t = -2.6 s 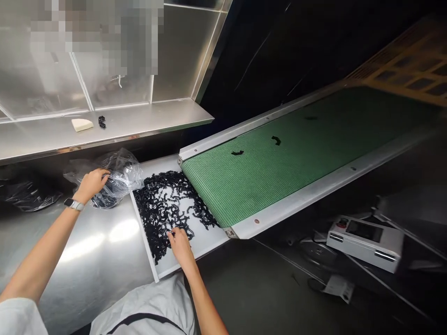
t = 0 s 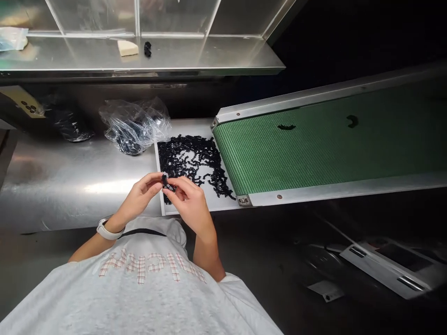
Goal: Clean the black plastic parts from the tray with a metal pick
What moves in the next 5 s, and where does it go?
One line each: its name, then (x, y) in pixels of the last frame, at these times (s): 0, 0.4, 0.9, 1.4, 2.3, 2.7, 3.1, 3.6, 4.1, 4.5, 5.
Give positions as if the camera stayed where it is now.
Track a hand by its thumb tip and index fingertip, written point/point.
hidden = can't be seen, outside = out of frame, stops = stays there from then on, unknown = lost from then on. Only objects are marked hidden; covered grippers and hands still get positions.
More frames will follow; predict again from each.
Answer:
pair of curved black plastic parts: (166, 181) (154, 187) (160, 197) (156, 195) (148, 203) (115, 190) (137, 188) (144, 200) (140, 201) stops
thin metal pick: hidden hidden hidden hidden hidden hidden hidden (190, 212) (175, 211) (169, 212) (167, 212)
left hand: (163, 182)/(166, 176) (152, 183)/(159, 183) (150, 191)/(158, 187) (153, 198)/(161, 199) (144, 202)/(149, 216) (111, 185)/(116, 194) (133, 182)/(134, 194) (139, 190)/(138, 208) (134, 190)/(137, 209) (133, 194)/(139, 212) (134, 194)/(139, 213)
right hand: (164, 188)/(163, 183) (158, 197)/(156, 191) (162, 195)/(157, 192) (164, 206)/(152, 198) (144, 202)/(140, 192) (171, 226)/(174, 226) (159, 217)/(161, 213) (190, 204)/(176, 207) (163, 207)/(157, 205) (155, 208)/(148, 206) (156, 208)/(149, 206)

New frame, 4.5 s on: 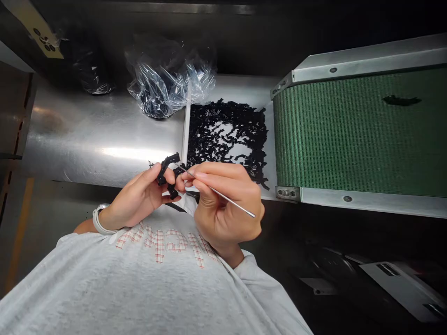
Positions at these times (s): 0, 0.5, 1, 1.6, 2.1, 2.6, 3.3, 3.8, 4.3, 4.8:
pair of curved black plastic parts: (171, 173) (171, 174) (174, 173) (175, 175) (176, 175) (159, 173) (166, 175) (177, 178) (179, 179) (176, 175)
thin metal pick: (219, 193) (218, 193) (211, 192) (215, 196) (212, 197) (185, 202) (188, 204) (206, 201) (204, 206) (214, 203)
left hand: (163, 160)/(166, 184) (164, 160)/(167, 185) (165, 161)/(171, 188) (168, 163)/(166, 191) (168, 165)/(167, 192) (155, 168)/(147, 192) (164, 168)/(152, 190) (168, 165)/(157, 192) (172, 165)/(163, 194) (167, 161)/(162, 190)
right hand: (196, 183)/(186, 179) (198, 184)/(189, 180) (193, 179)/(184, 181) (198, 177)/(192, 181) (192, 176)/(185, 180) (183, 177)/(168, 182) (185, 181)/(176, 184) (198, 179)/(181, 183) (184, 175)/(190, 191) unknown

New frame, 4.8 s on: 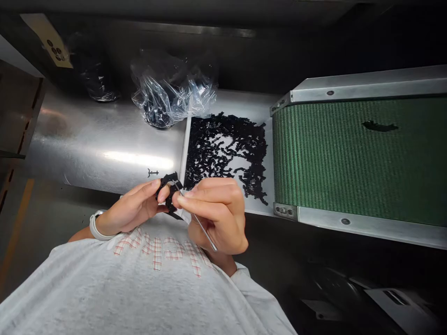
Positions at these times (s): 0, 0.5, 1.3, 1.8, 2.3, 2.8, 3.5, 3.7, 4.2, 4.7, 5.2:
pair of curved black plastic parts: (170, 190) (164, 188) (165, 189) (163, 187) (162, 187) (163, 191) (163, 188) (163, 187) (164, 187) (163, 183) (168, 193)
thin metal pick: (202, 224) (212, 223) (202, 220) (205, 208) (200, 212) (201, 212) (202, 213) (202, 208) (200, 215) (218, 212) (195, 184)

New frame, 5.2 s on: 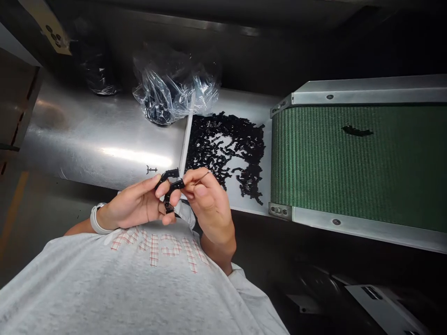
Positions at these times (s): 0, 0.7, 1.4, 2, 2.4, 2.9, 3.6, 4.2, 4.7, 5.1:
pair of curved black plastic parts: (170, 188) (171, 189) (175, 191) (168, 180) (167, 179) (167, 178) (175, 188) (172, 184) (173, 186) (174, 187)
thin metal pick: (198, 180) (198, 182) (197, 178) (194, 173) (191, 174) (195, 172) (205, 182) (195, 180) (196, 179) (192, 178)
left hand: (162, 175)/(157, 197) (166, 177)/(158, 196) (169, 176)/(160, 199) (166, 167)/(159, 188) (163, 164)/(157, 186) (164, 166)/(158, 187) (169, 193)/(168, 209) (162, 181)/(162, 205) (165, 180)/(164, 200) (170, 180)/(165, 198)
right hand: (191, 181)/(182, 188) (180, 188)/(180, 188) (187, 179)/(179, 183) (182, 175)/(173, 172) (182, 173)/(174, 177) (184, 174)/(176, 177) (189, 178)/(177, 182) (180, 183)/(176, 184) (186, 181)/(180, 185) (186, 176)/(179, 183)

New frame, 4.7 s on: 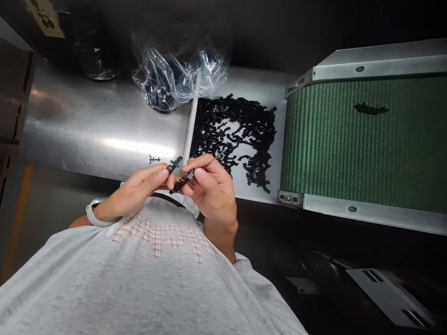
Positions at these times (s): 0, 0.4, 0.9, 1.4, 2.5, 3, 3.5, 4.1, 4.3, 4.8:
pair of curved black plastic parts: (179, 175) (179, 176) (178, 177) (180, 173) (179, 178) (180, 179) (180, 179) (185, 194) stops
thin metal pick: (205, 166) (200, 165) (198, 168) (197, 168) (210, 167) (209, 171) (212, 171) (220, 173) (213, 174) (214, 176)
left hand: (170, 168)/(169, 191) (175, 168)/(170, 188) (172, 169)/(168, 187) (172, 169)/(174, 185) (173, 170)/(175, 187) (174, 171)/(175, 187) (172, 172)/(174, 189) (177, 196)/(180, 217) (181, 202)/(185, 223) (184, 199)/(187, 215)
right hand: (194, 169)/(186, 173) (193, 163)/(186, 171) (187, 182)/(179, 168) (174, 185)/(182, 169) (186, 176)/(186, 154) (193, 169)/(192, 176) (197, 169)/(190, 166) (200, 179)/(192, 177) (188, 183)/(183, 174) (190, 187)/(186, 175)

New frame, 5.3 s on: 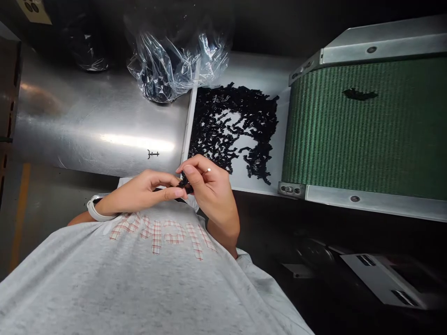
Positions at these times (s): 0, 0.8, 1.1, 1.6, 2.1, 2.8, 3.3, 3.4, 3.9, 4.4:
pair of curved black plastic parts: (185, 184) (182, 182) (184, 179) (180, 180) (179, 174) (175, 172) (180, 60) (209, 33) (174, 48) hidden
thin metal pick: (203, 172) (220, 180) (225, 182) (219, 181) (223, 175) (220, 164) (219, 162) (220, 163) hidden hidden
left hand: (191, 191)/(183, 202) (180, 183)/(187, 192) (181, 179)/(188, 189) (185, 205)/(188, 193) (176, 192)/(178, 185) (168, 188)/(170, 181) (187, 74)/(193, 70) (206, 45)/(212, 42) (175, 60)/(172, 50) (172, 68)/(174, 41)
right hand: (181, 162)/(180, 177) (189, 158)/(188, 176) (197, 156)/(189, 172) (191, 155)/(187, 171) (199, 153)/(191, 171) (209, 145)/(189, 163) (218, 150)/(199, 165) (219, 155)/(201, 169) (210, 167)/(210, 165) (188, 160)/(191, 155)

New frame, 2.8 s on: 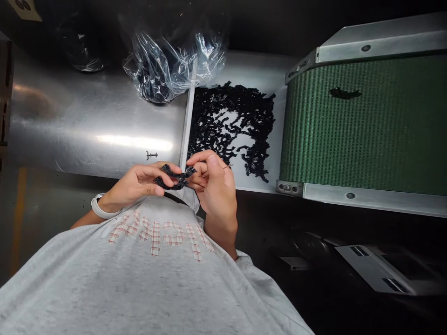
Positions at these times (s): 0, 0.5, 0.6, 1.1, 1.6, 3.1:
pair of curved black plastic parts: (175, 177) (177, 60) (205, 32) (170, 47) hidden hidden
left hand: (169, 193)/(171, 186) (184, 75)/(190, 70) (203, 45)/(209, 41) (171, 59)/(168, 49) (169, 67)/(170, 40) (210, 179)/(197, 172)
right hand: (209, 150)/(190, 166) (217, 152)/(198, 166) (218, 156)/(200, 170) (209, 167)/(209, 165) (187, 160)/(190, 154) (205, 181)/(209, 177)

